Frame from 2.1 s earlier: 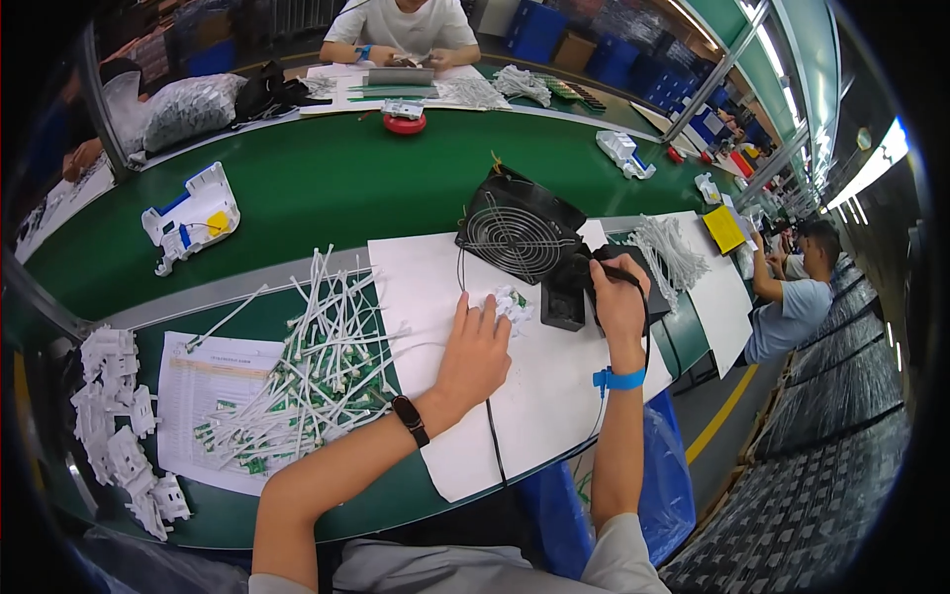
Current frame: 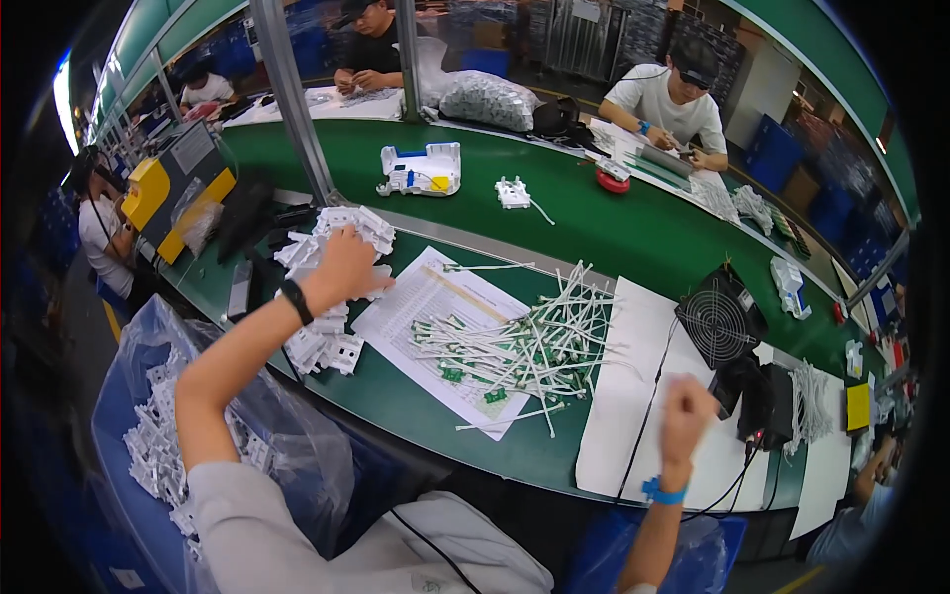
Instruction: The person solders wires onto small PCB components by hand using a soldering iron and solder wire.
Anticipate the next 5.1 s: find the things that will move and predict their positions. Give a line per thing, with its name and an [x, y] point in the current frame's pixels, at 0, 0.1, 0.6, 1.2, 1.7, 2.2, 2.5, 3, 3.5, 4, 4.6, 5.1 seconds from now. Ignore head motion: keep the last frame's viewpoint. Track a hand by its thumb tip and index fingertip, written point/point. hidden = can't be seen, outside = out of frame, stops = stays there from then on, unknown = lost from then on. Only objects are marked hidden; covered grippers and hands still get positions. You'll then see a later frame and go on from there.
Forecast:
white plastic housing: hidden hidden [360, 253] [452, 249] [521, 259] [545, 296] [547, 309] [542, 317] [567, 294] [636, 363] [671, 414] [666, 402]
small green circuit board with white wire: hidden hidden hidden [519, 271] [599, 255] [586, 286] [581, 300] [564, 309] [588, 295] [651, 355] [682, 410] [680, 399]
left hand: [385, 278]/[357, 255] [383, 298]/[359, 272] [367, 277]/[365, 276] [440, 241]/[446, 216] [520, 251]/[520, 236] [561, 293]/[559, 289] [566, 303]/[565, 308] [562, 317]/[552, 322] [589, 284]/[578, 285] [653, 367]/[650, 342] [675, 410]/[690, 385] [675, 401]/[680, 379]
right hand: [672, 381]/[677, 403] [530, 366]/[545, 370] [442, 327]/[454, 320] [524, 267]/[533, 266] [601, 259]/[595, 255] [594, 291]/[594, 288] [589, 307]/[583, 306] [575, 309]/[579, 301] [597, 326]/[597, 310] [683, 385]/[680, 390] [752, 365]/[757, 366] [750, 371]/[754, 371]

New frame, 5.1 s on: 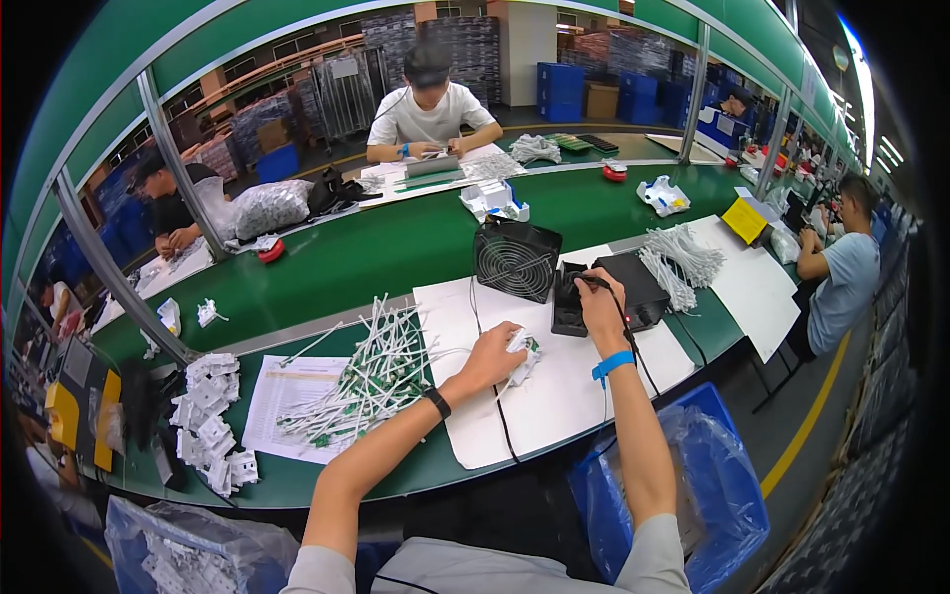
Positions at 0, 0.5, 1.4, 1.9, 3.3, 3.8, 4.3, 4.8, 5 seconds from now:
black soldering iron: [595, 282] [601, 281] [601, 293] [595, 295] [555, 334] [555, 333] [569, 326] [575, 347] [568, 350]
white plastic housing: [521, 356] [521, 359] [514, 361] [511, 362] [507, 359] stops
small green circuit board with white wire: [531, 346] [527, 346] [519, 349] stops
left hand: [526, 351]/[521, 330] [518, 354]/[512, 335] [512, 384]/[519, 351] [507, 389]/[517, 358] [495, 387]/[509, 361] [496, 386]/[510, 360] [490, 380]/[506, 357] [488, 370]/[505, 357] [490, 369]/[506, 359]
right hand: [583, 280]/[589, 277] [591, 282]/[598, 276] [609, 298]/[610, 286] [616, 291]/[610, 295] [556, 331]/[564, 334] [557, 328]/[566, 333] [578, 316]/[584, 318] [583, 336]/[591, 345] [572, 342]/[581, 351]

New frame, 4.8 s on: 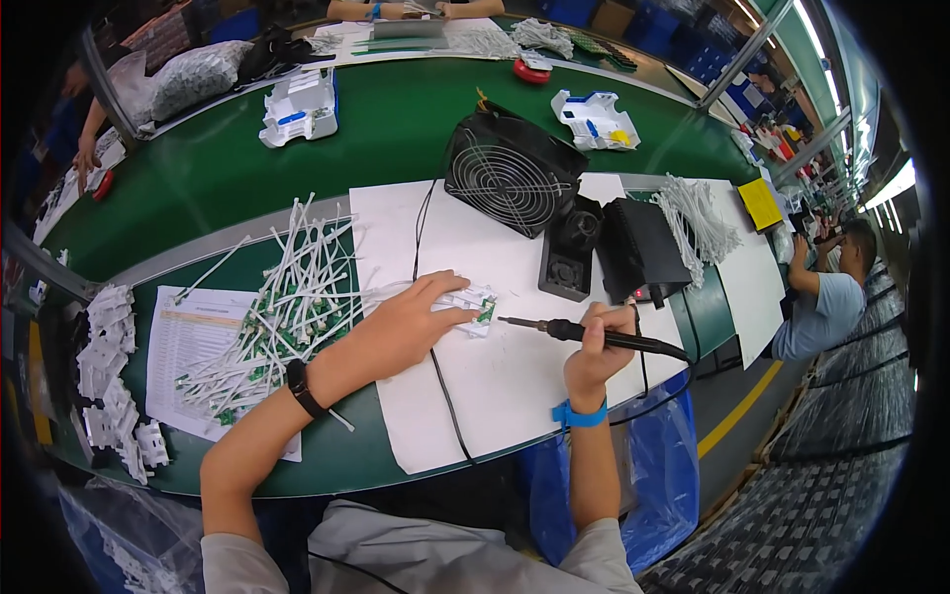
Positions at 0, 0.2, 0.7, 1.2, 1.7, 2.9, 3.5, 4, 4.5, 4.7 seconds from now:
black soldering iron: [579, 333] [569, 336] [562, 336] [562, 336] [577, 328] [568, 321] [583, 289] [568, 318] [556, 325] [553, 325]
left hand: [446, 328]/[472, 313] [449, 327]/[473, 315] [448, 329]/[474, 315] [448, 329]/[473, 315] [447, 327]/[471, 313] [448, 331]/[473, 313] [463, 351]/[474, 310] [451, 362]/[476, 328] stops
right hand: [592, 315]/[595, 326] [574, 320]/[580, 330] [564, 321]/[572, 331] [567, 321]/[573, 331] [584, 311]/[590, 325] [579, 303]/[586, 315] [580, 297]/[592, 288] [569, 309]/[582, 315] [551, 313]/[568, 319] [551, 313]/[567, 321]

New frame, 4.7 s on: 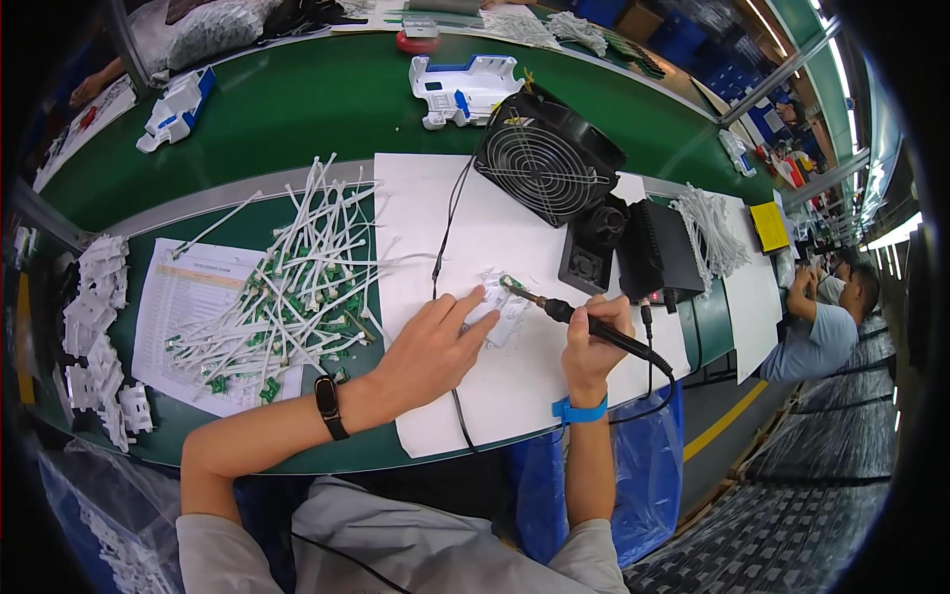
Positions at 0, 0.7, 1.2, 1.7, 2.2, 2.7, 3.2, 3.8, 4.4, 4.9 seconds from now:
black soldering iron: [573, 316] [574, 318] [572, 317] [592, 323] [592, 324] [590, 323] [590, 322] [592, 321] [675, 295] [638, 235]
right hand: [572, 304]/[587, 314] [570, 305]/[586, 315] [570, 304]/[585, 316] [599, 311]/[608, 325] [600, 308]/[607, 321] [597, 306]/[604, 319] [597, 303]/[604, 318] [598, 303]/[605, 319] [684, 290]/[683, 300] [624, 228]/[631, 224]

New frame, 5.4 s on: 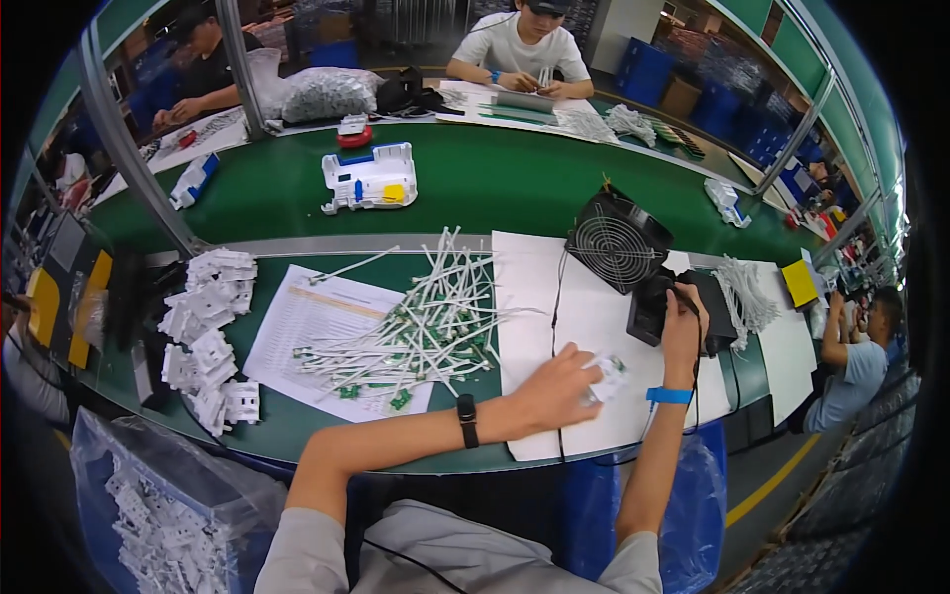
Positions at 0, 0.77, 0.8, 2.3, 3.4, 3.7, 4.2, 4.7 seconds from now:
white plastic housing: [606, 379] [447, 169] [437, 175] [313, 190] stops
white plastic housing: hidden hidden hidden [205, 290] [335, 360] [340, 378] [347, 396] [461, 321]
small green circuit board with white wire: hidden hidden hidden hidden [392, 293] [374, 331] [374, 368] [490, 307]
left hand: [594, 406]/[594, 379] [458, 188]/[441, 176] [455, 191]/[437, 180] [182, 309]/[185, 295] [339, 331]/[398, 314] [337, 359]/[385, 348] [349, 390]/[405, 387] [487, 331]/[469, 326]
right hand: [673, 289]/[677, 288] [595, 344]/[635, 314] [579, 344]/[617, 310] [324, 300]/[328, 291] [403, 295]/[396, 290] [383, 341]/[382, 333] [388, 378]/[379, 356] [489, 323]/[490, 308]

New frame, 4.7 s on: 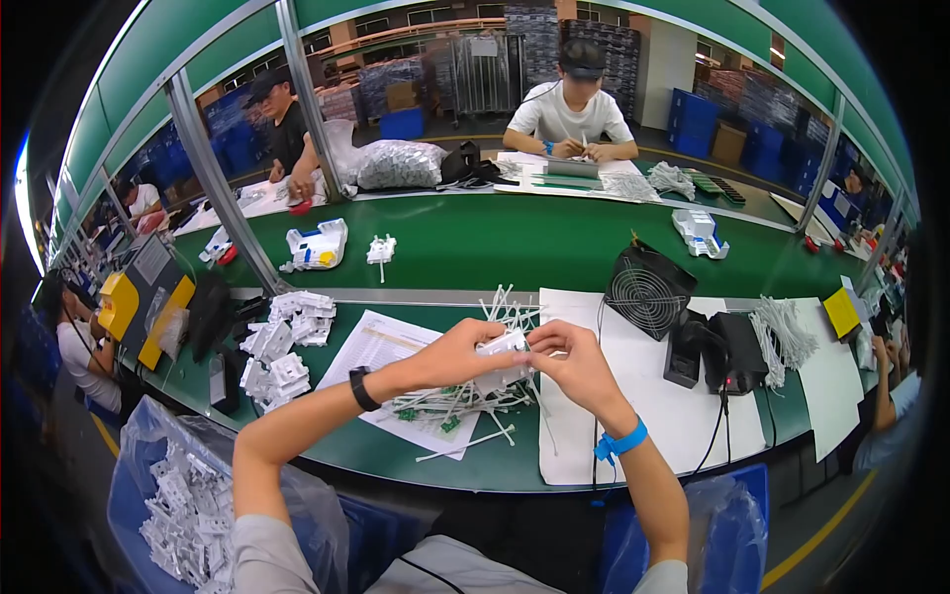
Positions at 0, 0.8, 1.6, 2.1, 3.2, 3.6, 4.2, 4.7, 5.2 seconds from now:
black soldering iron: [712, 349] [712, 349] [714, 340] [729, 383] [670, 391] stops
white plastic housing: [502, 355] [592, 325] [629, 383] [624, 374] [609, 377] stops
small green circuit board with white wire: [525, 345] [610, 336] [639, 380] [630, 373] [619, 376] stops
left hand: [521, 362]/[509, 361] [605, 325]/[594, 327] [635, 384]/[640, 364] [623, 380]/[631, 351] [595, 388]/[615, 375] [594, 387]/[614, 377] unknown
right hand: [524, 357]/[527, 346] [585, 358]/[587, 358] [701, 329]/[707, 332] [730, 368]/[729, 373] [670, 381]/[675, 385] [672, 378]/[679, 383] stops

